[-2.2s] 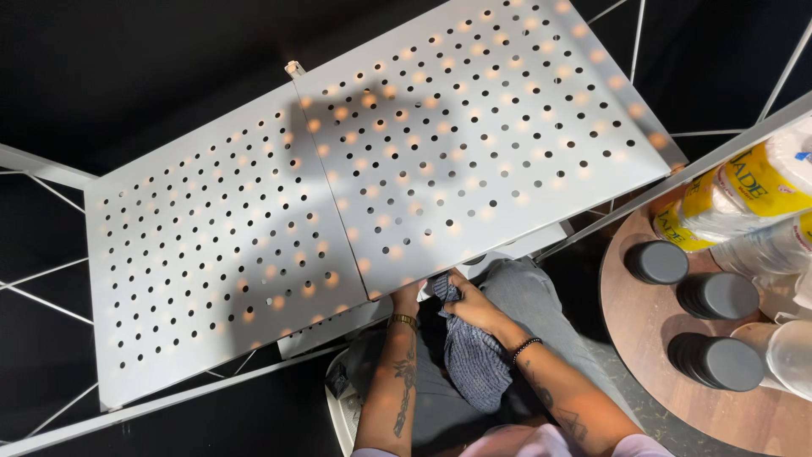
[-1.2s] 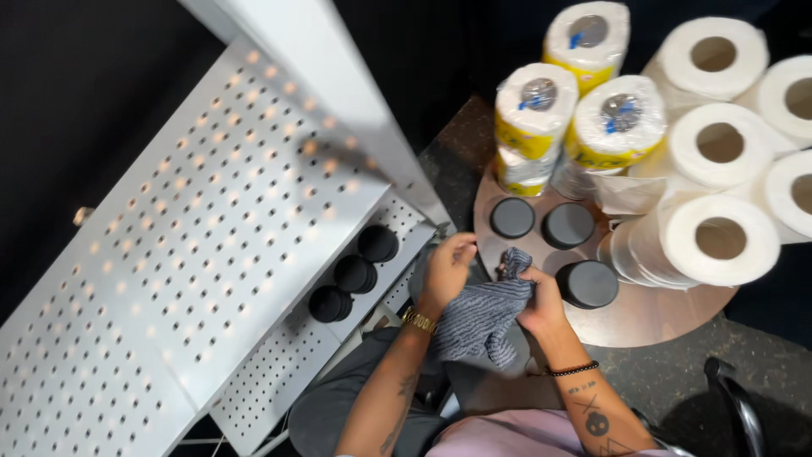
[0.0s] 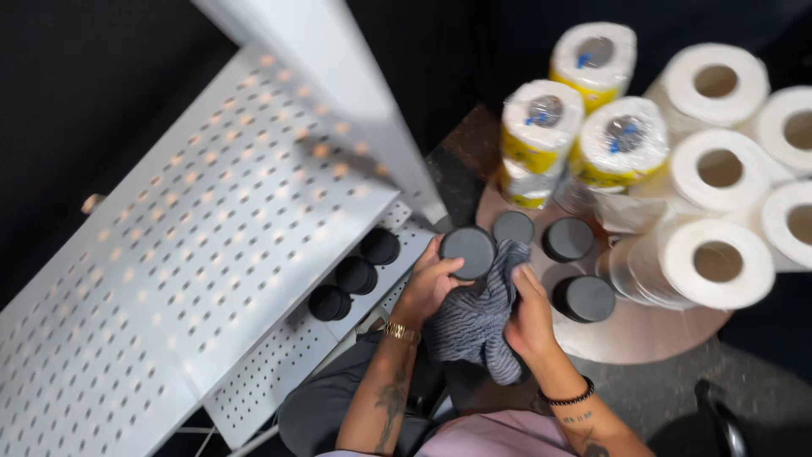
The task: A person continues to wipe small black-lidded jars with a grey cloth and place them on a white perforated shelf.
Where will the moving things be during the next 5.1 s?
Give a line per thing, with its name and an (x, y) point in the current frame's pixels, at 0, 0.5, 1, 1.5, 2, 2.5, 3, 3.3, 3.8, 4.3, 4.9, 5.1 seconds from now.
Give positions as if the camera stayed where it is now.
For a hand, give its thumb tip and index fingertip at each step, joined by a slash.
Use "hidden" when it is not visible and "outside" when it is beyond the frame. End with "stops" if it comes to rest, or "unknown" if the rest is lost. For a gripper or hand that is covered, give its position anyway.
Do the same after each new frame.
grey knitted cloth: (480, 322) (317, 390) (238, 384) (253, 394) (244, 353) (230, 384) (240, 354) (286, 311) (245, 341) (249, 341) (261, 337) (262, 336)
small round black jar: (467, 253) (214, 336) (195, 324) (177, 313) (161, 303) (155, 311) (150, 320) (201, 281) (160, 301) (147, 314) (155, 305) (169, 301)
left hand: (466, 266)/(459, 246) (151, 359)/(180, 331) (143, 289)/(163, 249) (88, 336)/(102, 309) (126, 337)/(131, 284) (180, 311)/(182, 279) (100, 359)/(115, 313) (217, 296)/(193, 282) (175, 315)/(171, 301) (147, 329)/(161, 319) (158, 320)/(168, 307) (175, 324)/(158, 310)
right hand: (512, 277)/(507, 273) (393, 373)/(346, 216) (166, 339)/(143, 303) (192, 346)/(135, 315) (199, 311)/(205, 304) (117, 336)/(93, 279) (162, 325)/(146, 283) (212, 221)/(234, 238) (171, 295)/(174, 284) (178, 284)/(193, 288) (190, 274)/(202, 280) (197, 264)/(213, 277)

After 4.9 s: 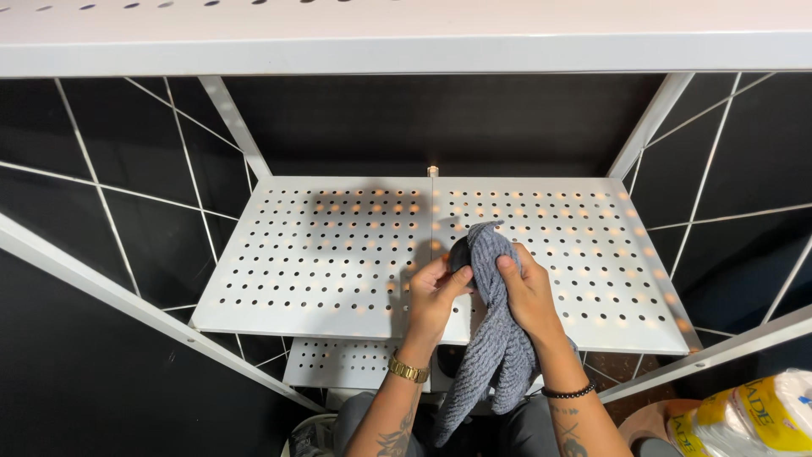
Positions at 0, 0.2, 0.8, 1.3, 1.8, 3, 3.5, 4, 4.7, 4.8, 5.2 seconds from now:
grey knitted cloth: (495, 338) (495, 337) (492, 338) (496, 334) (498, 335) (465, 353) (469, 370) (485, 355) (509, 348) (511, 346) (487, 338)
small round black jar: (461, 258) (469, 263) (460, 261) (456, 256) (465, 274) hidden hidden hidden (496, 283) (497, 285) (485, 288)
left hand: (476, 270)/(473, 267) (483, 282)/(464, 263) (467, 276)/(451, 261) (466, 272)/(463, 265) (479, 282)/(473, 277) (440, 260)/(467, 245) (439, 262)/(471, 254) (442, 261)/(475, 244) (485, 283)/(506, 286) (494, 294)/(503, 293) (499, 294)/(495, 264)
right hand: (504, 263)/(494, 270) (514, 262)/(503, 275) (493, 271)/(488, 266) (484, 273)/(482, 265) (501, 259)/(489, 272) (459, 305)/(463, 261) (443, 301)/(446, 256) (472, 262)/(479, 222) (538, 247)/(529, 277) (529, 235)/(530, 274) (500, 285)/(498, 236)

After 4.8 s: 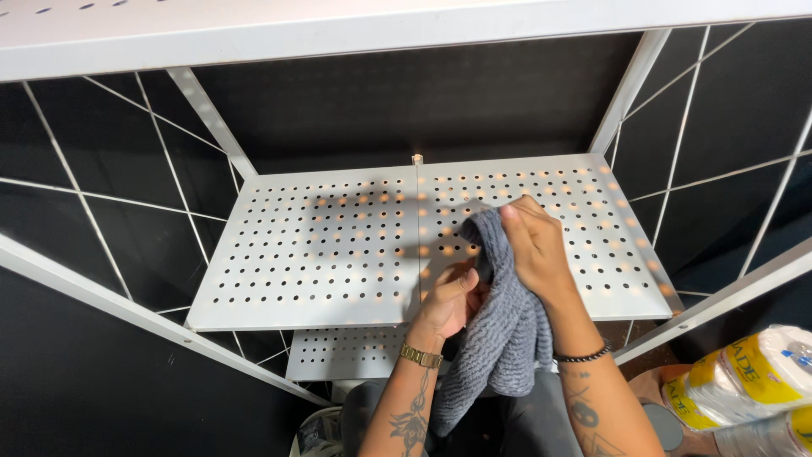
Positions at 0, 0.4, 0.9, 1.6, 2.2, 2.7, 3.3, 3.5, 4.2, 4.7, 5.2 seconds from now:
grey knitted cloth: (499, 325) (473, 318) (489, 325) (454, 317) (480, 332) (499, 292) (493, 332) (494, 316) (508, 349) (496, 351) (497, 365)
small round black jar: (483, 268) (471, 272) (454, 277) hidden hidden (453, 264) (456, 264) (461, 271) (487, 297) (489, 301) (487, 294)
left hand: (482, 276)/(491, 275) (485, 276)/(481, 247) (500, 295)/(490, 282) (459, 259)/(474, 235) (450, 248)/(480, 245) (437, 249)/(465, 233) (437, 246)/(459, 241) (438, 254)/(460, 243) (484, 276)/(485, 279) (483, 285)/(478, 302) (473, 286)/(477, 303)
right hand: (509, 215)/(513, 254) (480, 265)/(479, 219) (473, 232)/(449, 237) (454, 282)/(470, 238) (475, 230)/(496, 189) (463, 302)/(483, 262) (478, 245)/(464, 241) (501, 259)/(491, 251) (505, 268)/(495, 261) (502, 275)/(488, 262) (515, 277)/(505, 260)

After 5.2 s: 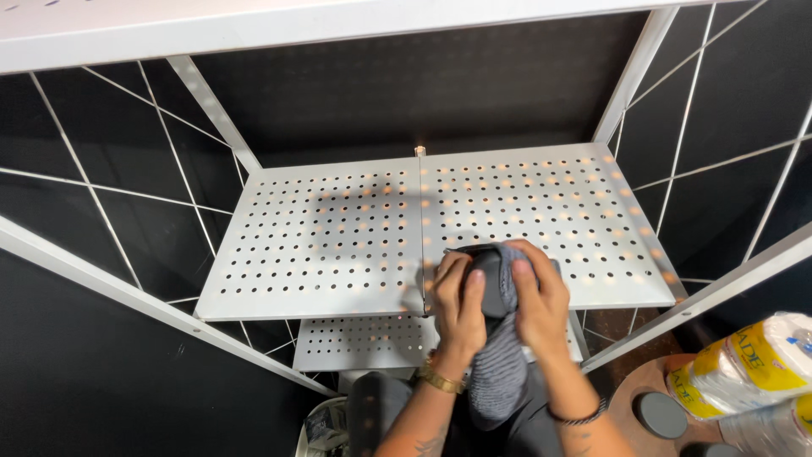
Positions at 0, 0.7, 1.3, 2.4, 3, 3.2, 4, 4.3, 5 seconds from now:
grey knitted cloth: (500, 353) (500, 354) (504, 350) (527, 287) (516, 283) (510, 277) (524, 272) (503, 310) (507, 308)
small round black jar: (490, 282) (494, 301) (502, 294) hidden hidden hidden hidden (479, 302) (472, 293)
left hand: (475, 274)/(480, 291) (494, 281)/(483, 304) (498, 270)/(498, 288) (414, 282)/(468, 244) (395, 282)/(445, 224) (405, 281)/(454, 224) (455, 292)/(485, 257) (507, 323)/(479, 250) (467, 287)/(492, 247)
right hand: (518, 265)/(508, 248) (504, 273)/(486, 260) (514, 259)/(494, 246) (488, 296)/(489, 249) (476, 329)/(483, 280) (461, 316)/(456, 270) (479, 304)/(461, 259) (513, 269)/(493, 260) (500, 335)/(535, 276)

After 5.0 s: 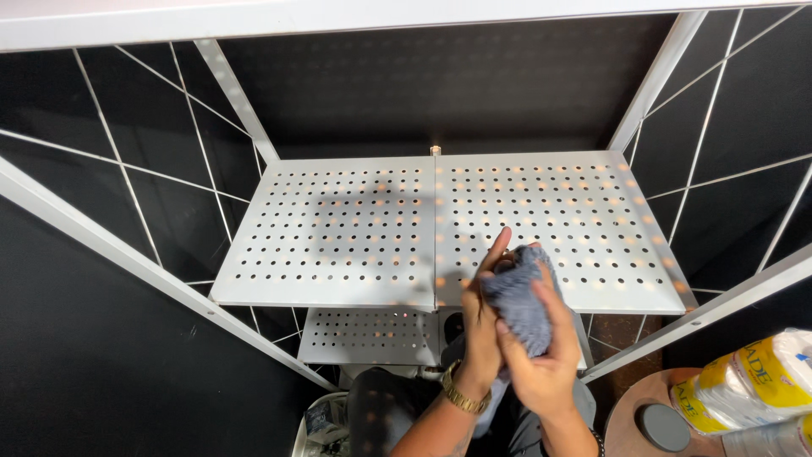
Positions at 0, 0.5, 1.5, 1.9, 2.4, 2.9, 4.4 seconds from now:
grey knitted cloth: (520, 302) (522, 296) (545, 282) (533, 307) (548, 297) (512, 286) (519, 356)
small round black jar: (487, 285) (482, 278) (490, 292) (494, 298) (489, 293) (486, 289) (501, 322)
left hand: (481, 280)/(507, 243) (469, 294)/(473, 226) (496, 340)/(512, 307) (495, 311)/(497, 259) (509, 305)/(505, 285) (466, 275)/(486, 246) (504, 304)/(505, 306)
right hand: (512, 328)/(549, 272) (510, 344)/(498, 319) (510, 327)/(485, 259) (547, 361)/(510, 321) (515, 337)/(511, 311) (523, 299)/(504, 277) (524, 304)/(522, 293)

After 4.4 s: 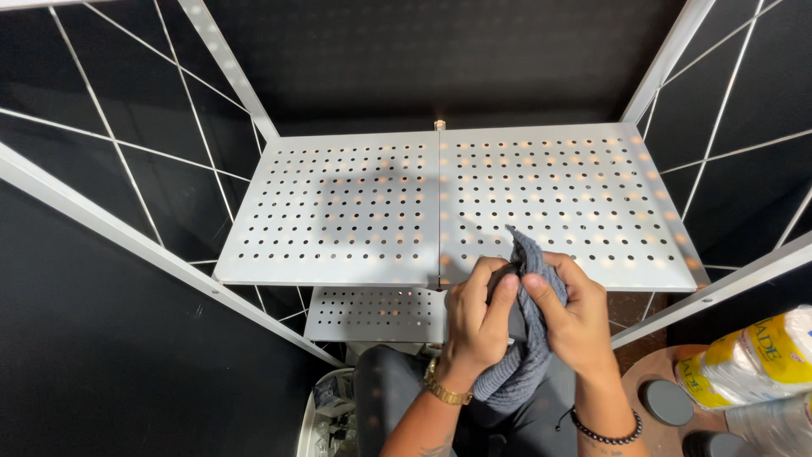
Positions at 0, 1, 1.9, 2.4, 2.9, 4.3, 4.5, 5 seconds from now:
grey knitted cloth: (525, 336) (522, 327) (539, 288) (542, 293) (561, 294) (557, 278) (545, 246) (578, 310)
small round black jar: (507, 302) (510, 290) (507, 276) (515, 285) (513, 270) hidden (521, 309) (533, 293)
left hand: (511, 284)/(512, 286) (503, 275)/(495, 296) (498, 281)/(498, 291) (496, 286)/(500, 293) (464, 277)/(485, 228) (501, 293)/(521, 237) (540, 331)/(526, 256) (496, 259)/(519, 249)
right hand: (531, 284)/(529, 272) (548, 277)/(537, 259) (544, 303)/(563, 269) (585, 284)/(546, 274) (525, 329)/(528, 308) (514, 314)/(538, 248) (540, 262)/(527, 266) (568, 334)/(560, 354)

